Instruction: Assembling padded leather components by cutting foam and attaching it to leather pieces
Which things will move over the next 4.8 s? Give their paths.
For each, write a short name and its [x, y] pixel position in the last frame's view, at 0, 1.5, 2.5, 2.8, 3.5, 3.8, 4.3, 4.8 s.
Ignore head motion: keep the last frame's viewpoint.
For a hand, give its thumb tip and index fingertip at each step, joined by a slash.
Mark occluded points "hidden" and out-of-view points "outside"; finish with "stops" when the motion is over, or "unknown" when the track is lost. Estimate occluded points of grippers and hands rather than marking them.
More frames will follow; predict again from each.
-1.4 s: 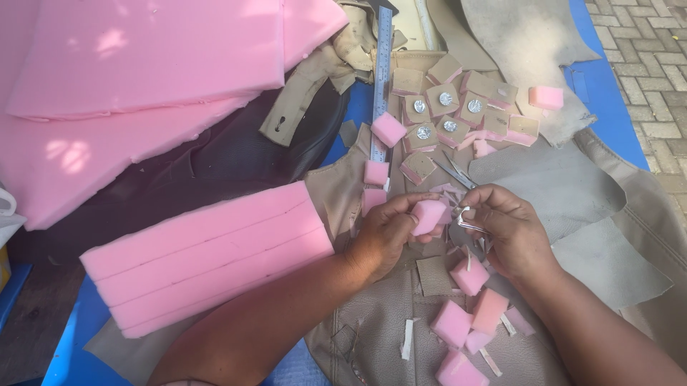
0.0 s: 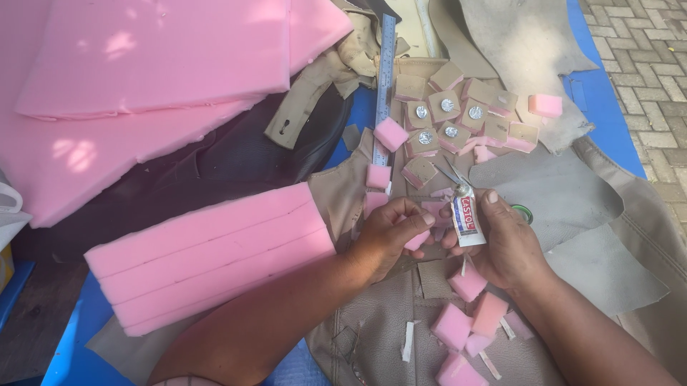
pink foam cube: [416, 236] [413, 217] [417, 219] [415, 218] [412, 212] [402, 196] [411, 202] [430, 204]
glue tube: [466, 217] [463, 229] [451, 225] [447, 230] [442, 219] [463, 208] [474, 214] hidden
tan leather square: [436, 279] [436, 279] [436, 279] [436, 279] [436, 279] [436, 279] [440, 272] [444, 226]
left hand: [432, 218]/[425, 223] [406, 216]/[422, 199] [411, 210]/[427, 198] [408, 210]/[427, 196] [405, 204]/[421, 185] [404, 189]/[393, 169] [402, 193]/[412, 179] [418, 204]/[423, 186]
right hand: [485, 194]/[451, 198] [456, 214]/[462, 212] [435, 230]/[450, 218] [428, 238]/[442, 228] [433, 231]/[446, 209] [457, 212]/[460, 194] [447, 275]/[447, 260] [457, 223]/[459, 220]

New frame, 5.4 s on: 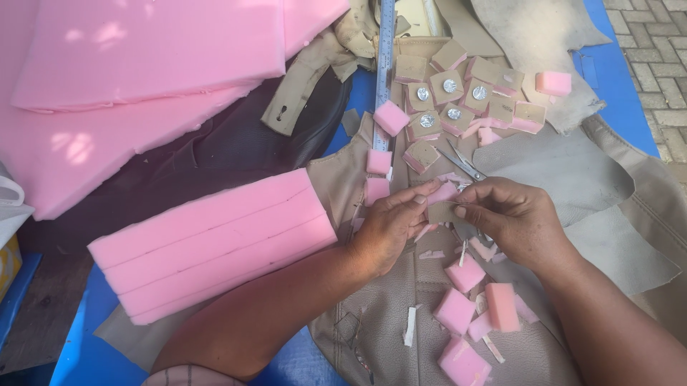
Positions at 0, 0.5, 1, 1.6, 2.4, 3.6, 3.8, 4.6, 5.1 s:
pink foam cube: [441, 196] [442, 198] [440, 196] [451, 201] [454, 191] [427, 208] [422, 204] [428, 220] [425, 222]
scissors with black and green handles: [470, 170] [470, 170] [470, 170] [470, 170] [470, 170] [503, 190] [498, 190] [483, 222] [497, 235]
left hand: [424, 198]/[437, 182] [441, 216]/[441, 185] [441, 210]/[439, 191] [446, 208]/[443, 188] [433, 201]/[435, 191] [435, 212]/[433, 195] [430, 209]/[429, 192] [433, 223]/[441, 208] [434, 226]/[440, 205]
right hand: [458, 211]/[458, 204] [459, 211]/[469, 203] [445, 203]/[444, 183] [444, 216]/[445, 183] [451, 206]/[465, 172] [486, 215]/[485, 211] [506, 217]/[508, 214] [521, 236]/[511, 221] [541, 226]/[516, 197]

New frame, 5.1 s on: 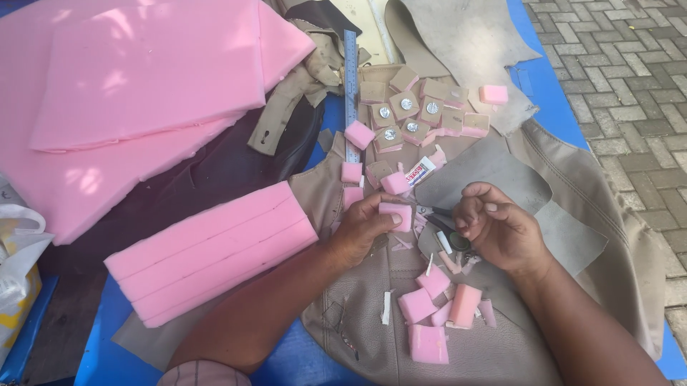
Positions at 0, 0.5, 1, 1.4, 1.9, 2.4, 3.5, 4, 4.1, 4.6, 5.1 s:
pink foam cube: [395, 217] [403, 227] [398, 223] [402, 229] [395, 223] [402, 220] [390, 200] [391, 203] [388, 201] [394, 208] [382, 193]
scissors with black and green handles: [432, 212] [429, 211] [429, 212] [456, 204] [403, 203] [429, 192] [420, 211] [417, 208] [416, 208] [424, 210] [416, 213]
left hand: [402, 219]/[407, 202] [408, 232]/[415, 214] [403, 226]/[408, 209] [402, 233]/[412, 215] [395, 221]/[408, 206] [403, 221]/[409, 203] [394, 203]/[393, 185] [395, 203]/[395, 188] [391, 199]/[393, 186] [399, 209]/[402, 193] [387, 199]/[383, 186]
right hand: [488, 211]/[467, 189] [462, 226]/[456, 213] [454, 221]/[454, 198] [478, 214]/[477, 207] [427, 243]/[444, 211] [443, 240]/[457, 229] [421, 268]/[437, 254] [421, 259]/[437, 255] [423, 257]/[441, 257] [422, 246]/[436, 254] [427, 265]/[439, 256]

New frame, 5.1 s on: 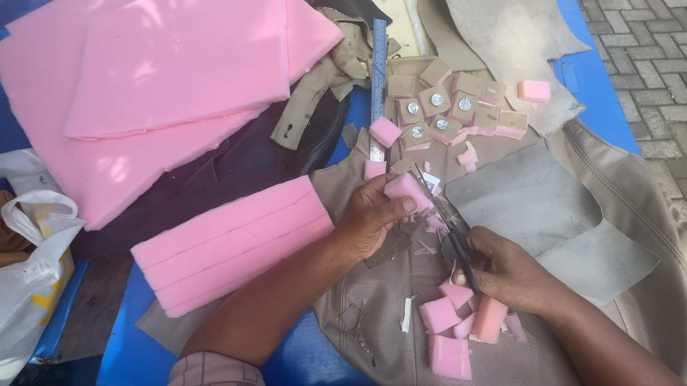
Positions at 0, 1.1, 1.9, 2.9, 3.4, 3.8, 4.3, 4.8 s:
pink foam cube: [408, 194] [416, 205] [419, 212] [412, 277] stops
scissors with black and green handles: [443, 217] [442, 219] [443, 221] [478, 189] [474, 187] [479, 191] [486, 186] [480, 188]
left hand: [414, 202]/[410, 187] [428, 216]/[422, 203] [431, 220]/[425, 207] [409, 269]/[430, 259] unknown
right hand: [453, 273]/[465, 263] [445, 270]/[463, 261] [447, 263]/[465, 263] [477, 241]/[501, 235] [468, 229]/[489, 230] [472, 229]/[489, 231] [482, 241]/[488, 239] [476, 244]/[487, 242]

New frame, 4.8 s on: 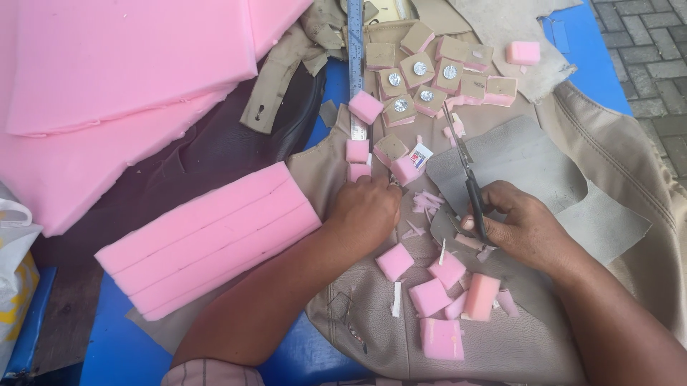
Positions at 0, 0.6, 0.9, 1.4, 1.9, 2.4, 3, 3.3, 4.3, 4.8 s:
scissors with black and green handles: [467, 164] [465, 176] [451, 222] [456, 206] [439, 215] [435, 213] [428, 215] [428, 212] [428, 216] [479, 165]
small grey-brown leather scrap: hidden [443, 226] [423, 219] [410, 194] [398, 190] [400, 192] [397, 193] [401, 193] [410, 204] hidden
left hand: [390, 203]/[387, 206] [428, 231]/[433, 226] [442, 215]/[449, 228] [402, 188]/[407, 193] [398, 194]/[400, 203] [408, 199]/[409, 210] [406, 206]/[407, 212] [409, 203]/[414, 209] [409, 204]/[412, 216] [399, 203]/[424, 198]
right hand: [464, 223]/[476, 220] [450, 229]/[454, 225] [448, 233]/[462, 230] [468, 254]/[494, 239] [458, 261]/[487, 252] [451, 265]/[469, 257] [437, 261]/[454, 258] [440, 256]/[456, 256] [439, 256]/[462, 265] [501, 206]/[516, 186]

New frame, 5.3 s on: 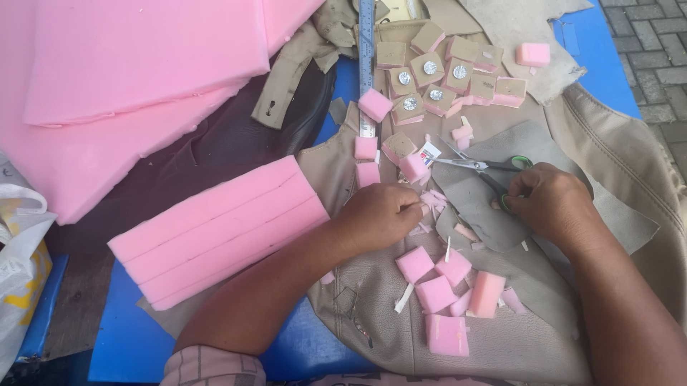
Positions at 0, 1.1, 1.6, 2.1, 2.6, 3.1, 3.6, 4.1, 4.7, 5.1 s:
glue tube: hidden [416, 180] [406, 168] [434, 207] [446, 216] [437, 202] [448, 213] [458, 185] [478, 197] [467, 198]
pink foam cube: [414, 166] [439, 168] [495, 173] [427, 164] stops
left hand: [417, 208]/[394, 217] [419, 193]/[423, 158] [408, 183]/[418, 150] [430, 194]/[433, 182] [432, 202]/[427, 205] [428, 188]/[425, 203] [439, 197]/[432, 207] [417, 193]/[430, 199] [446, 251]/[428, 258] [426, 274]/[417, 252]
right hand: [502, 203]/[514, 203] [444, 168]/[445, 148] [509, 177]/[495, 156] [440, 218]/[437, 209] [427, 219]/[429, 200] [434, 221]/[453, 164] [456, 217]/[452, 213] [458, 213]/[450, 186] [482, 188]/[466, 181] [469, 197]/[457, 186]

